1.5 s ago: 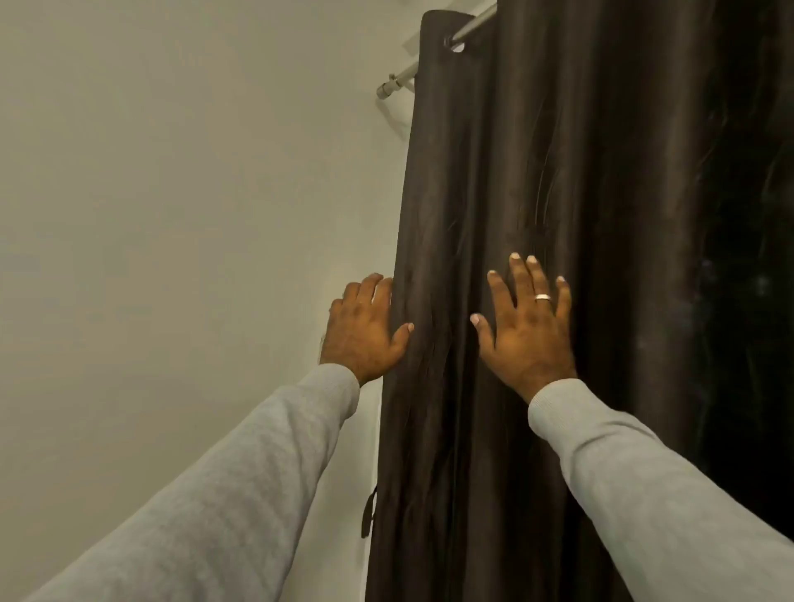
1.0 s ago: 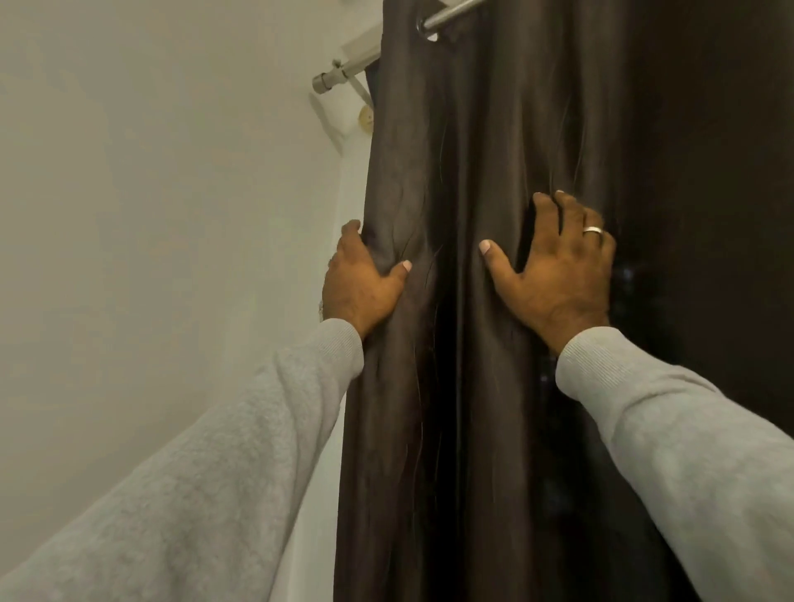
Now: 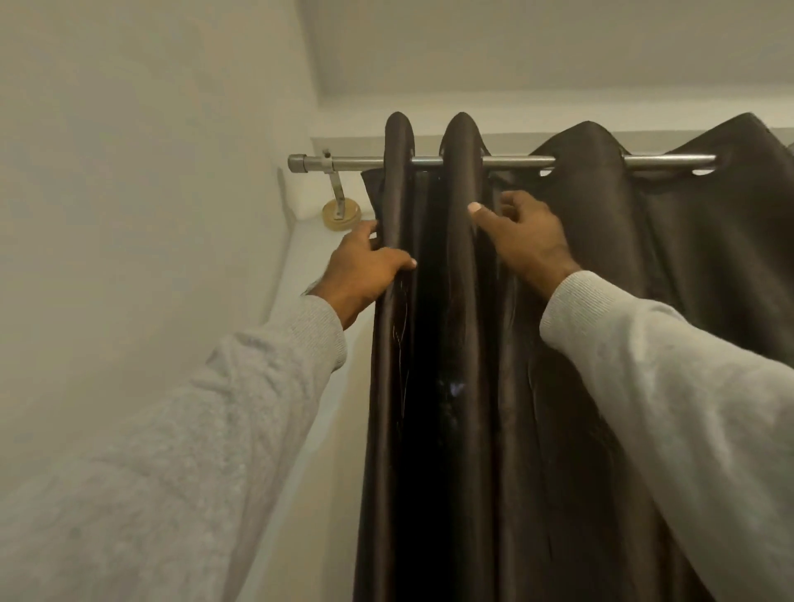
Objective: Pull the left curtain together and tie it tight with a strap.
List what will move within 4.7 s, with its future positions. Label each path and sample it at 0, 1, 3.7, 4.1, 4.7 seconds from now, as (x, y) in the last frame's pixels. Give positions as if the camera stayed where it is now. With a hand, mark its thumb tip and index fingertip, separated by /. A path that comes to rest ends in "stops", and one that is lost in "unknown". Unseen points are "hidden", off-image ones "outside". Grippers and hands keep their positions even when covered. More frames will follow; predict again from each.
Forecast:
dark brown curtain: (496, 372) (500, 354) hidden hidden outside
left hand: (416, 258)/(391, 230) (438, 243)/(459, 214) unknown
right hand: (476, 203)/(495, 197) (550, 227)/(537, 214) unknown

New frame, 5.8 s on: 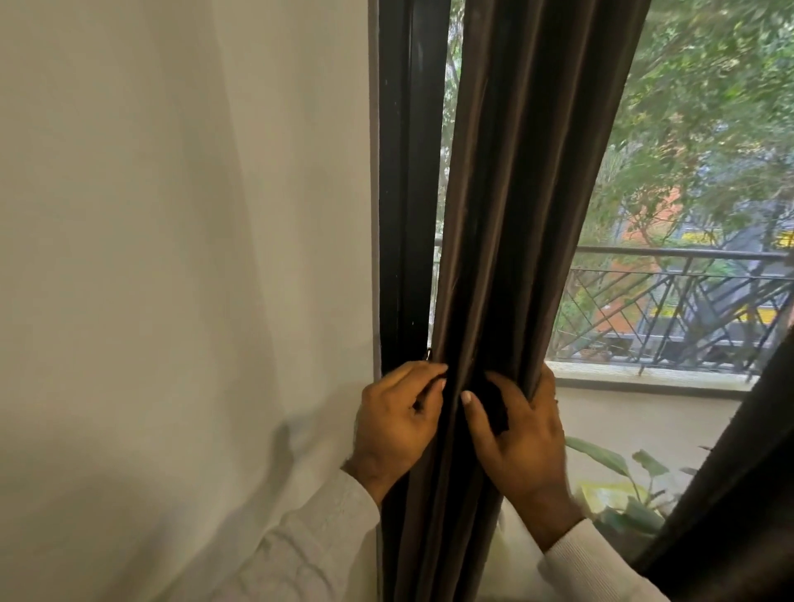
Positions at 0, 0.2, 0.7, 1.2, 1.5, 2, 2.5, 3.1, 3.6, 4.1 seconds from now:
dark brown curtain: (494, 304) (501, 293) (500, 291) (491, 295) (499, 310) (493, 305) (499, 302) (489, 298) (483, 307) (467, 299)
left hand: (438, 381)/(442, 363) (447, 382)/(449, 363) (466, 380)/(467, 371) (479, 386)/(474, 368) (475, 390)/(466, 366) (504, 395)/(478, 359) (470, 378)/(461, 379) (466, 379)/(461, 374) (464, 378)/(463, 393) (458, 383)/(459, 362)
right hand: (474, 401)/(486, 379) (468, 415)/(478, 400) (499, 416)/(504, 401) (487, 425)/(476, 392) (499, 427)/(499, 403) (483, 449)/(474, 409) (514, 399)/(515, 391) (516, 399)/(530, 368) (487, 425)/(487, 397) (495, 390)/(503, 361)

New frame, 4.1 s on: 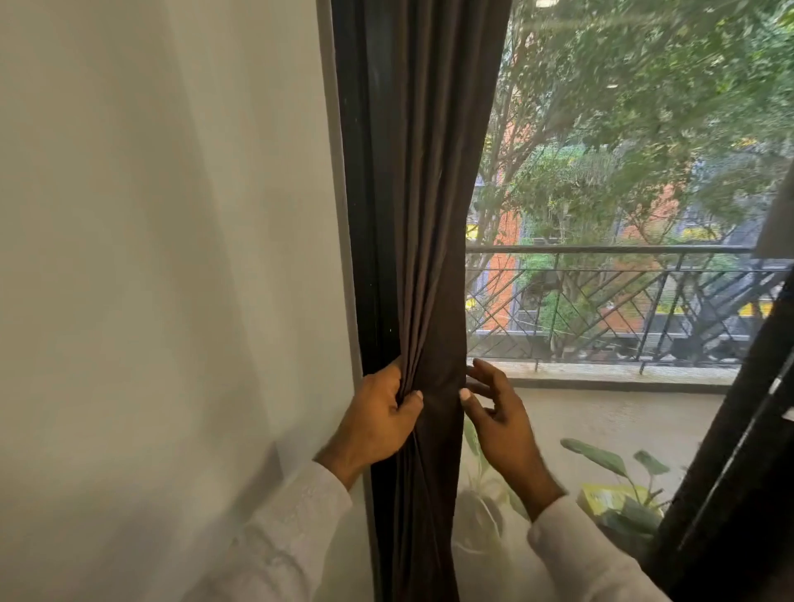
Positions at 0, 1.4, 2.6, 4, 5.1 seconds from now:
dark brown curtain: (433, 304) (430, 302) (471, 304) (456, 310) (446, 291)
brown fabric tie strap: hidden hidden (433, 401) (455, 405) (436, 401)
left hand: (423, 387)/(426, 365) (417, 370)/(417, 354) (430, 403)/(431, 395) (442, 393)/(437, 393) (434, 388)/(423, 385)
right hand: (464, 392)/(472, 363) (463, 386)/(467, 379) (467, 391)/(461, 377) (477, 416)/(482, 399) (469, 409)/(439, 390)

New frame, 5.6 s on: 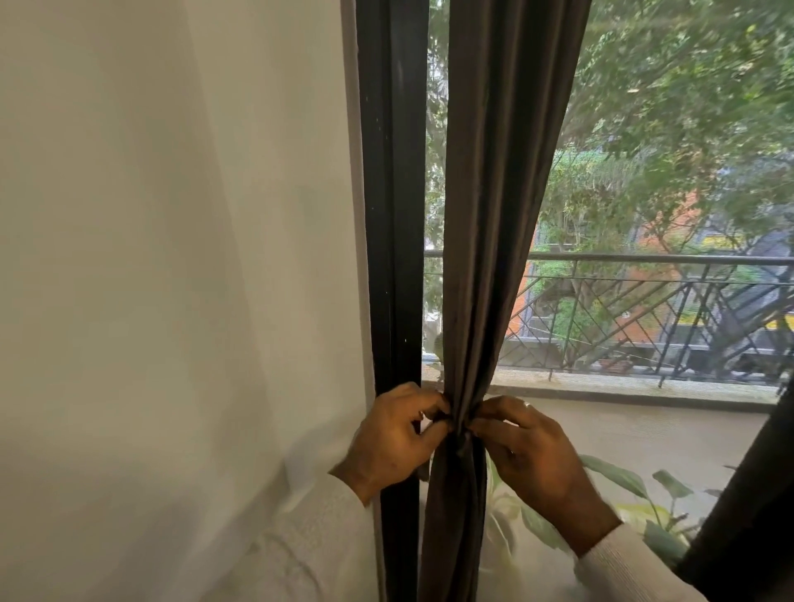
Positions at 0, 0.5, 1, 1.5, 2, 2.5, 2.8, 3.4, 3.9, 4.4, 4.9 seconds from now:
dark brown curtain: (479, 304) (479, 308) (475, 311) (474, 315) (480, 311) (488, 310) (488, 311) (504, 314) (498, 314) stops
brown fabric tie strap: (457, 426) (454, 430) (455, 427) (451, 443) (466, 431) (485, 409) (485, 411) (494, 411) (502, 407) (487, 408) (483, 414)
left hand: (450, 421)/(453, 417) (448, 422)/(456, 419) (423, 418)/(458, 402) (442, 431)/(447, 435) (458, 428)/(467, 427) (472, 409)/(471, 411) (477, 417)/(482, 415) (488, 431)/(488, 418) (497, 396)/(492, 403) (483, 422)/(489, 381) (483, 433)/(480, 427)
right hand: (479, 427)/(467, 422) (469, 471)/(460, 450) (494, 448)/(479, 438) (487, 467)/(461, 446) (485, 455)/(462, 448) (498, 433)/(516, 386) (500, 421)/(500, 407) (513, 411)/(517, 422) (519, 428)/(524, 400) (506, 407)/(522, 423) (496, 403)/(501, 413)

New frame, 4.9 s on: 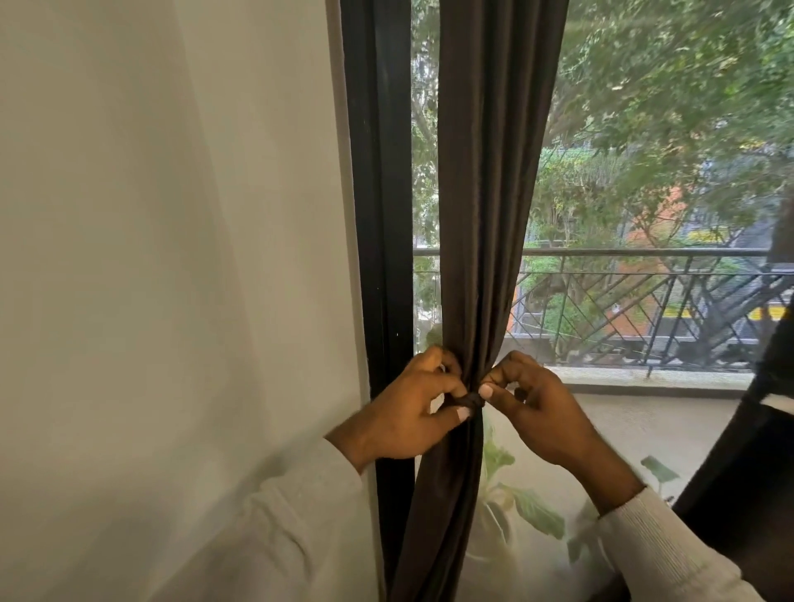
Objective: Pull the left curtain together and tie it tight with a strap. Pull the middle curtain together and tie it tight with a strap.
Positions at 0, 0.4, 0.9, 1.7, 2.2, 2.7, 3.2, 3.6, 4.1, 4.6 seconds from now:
dark brown curtain: (476, 304) (471, 299) (461, 307) (448, 310) (459, 320) outside stops
dark brown curtain: (747, 478) (747, 478) (747, 478) (747, 478) (747, 478) (747, 478) (747, 478) outside outside outside
brown fabric tie strap: (470, 400) (464, 393) (456, 392) (440, 397) (453, 389) (437, 380) (437, 380) hidden hidden hidden
left hand: (469, 415)/(466, 410) (462, 399)/(456, 393) (437, 393)/(433, 386) (412, 427)/(413, 425) (444, 418)/(431, 417) (625, 443)/(601, 451) outside outside outside outside
right hand: (480, 388)/(484, 395) (473, 373)/(481, 396) (471, 388)/(474, 397) (472, 360)/(476, 364) (480, 368)/(481, 365) (661, 436)/(677, 447) outside outside outside outside

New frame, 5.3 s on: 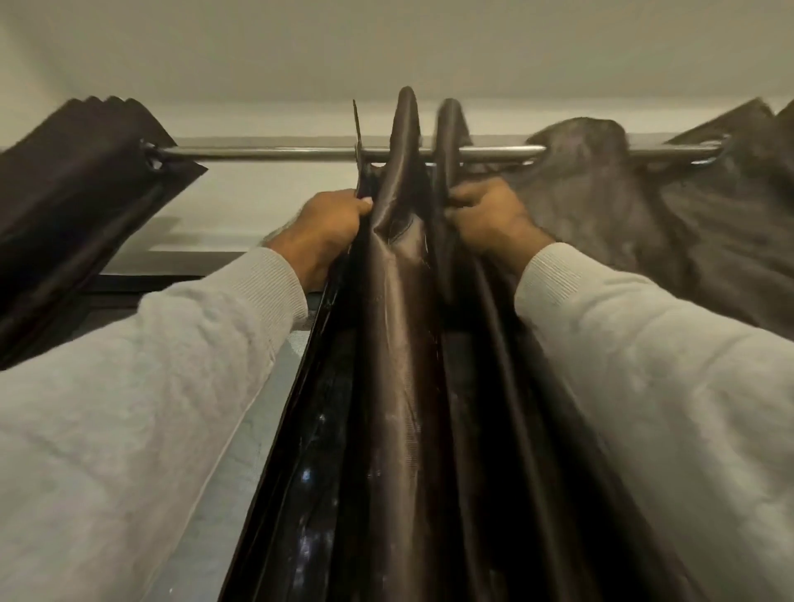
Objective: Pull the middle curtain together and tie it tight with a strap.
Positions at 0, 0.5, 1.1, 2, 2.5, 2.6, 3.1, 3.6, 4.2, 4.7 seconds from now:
dark brown curtain: (434, 360) (484, 362) (432, 366) (401, 364) (382, 379) (385, 388) (420, 425) outside outside outside
left hand: (371, 203)/(385, 216) (379, 170)/(388, 193) (373, 200)/(379, 224) (362, 219)/(351, 183) (365, 252)/(363, 249) (354, 296)/(363, 296) (349, 394)/(367, 387) outside unknown
right hand: (447, 223)/(437, 214) (519, 169)/(560, 165) (433, 187)/(415, 186) (442, 201)/(459, 181) (457, 227)/(443, 220) (458, 280)/(431, 280) (471, 403)/(441, 393) outside unknown

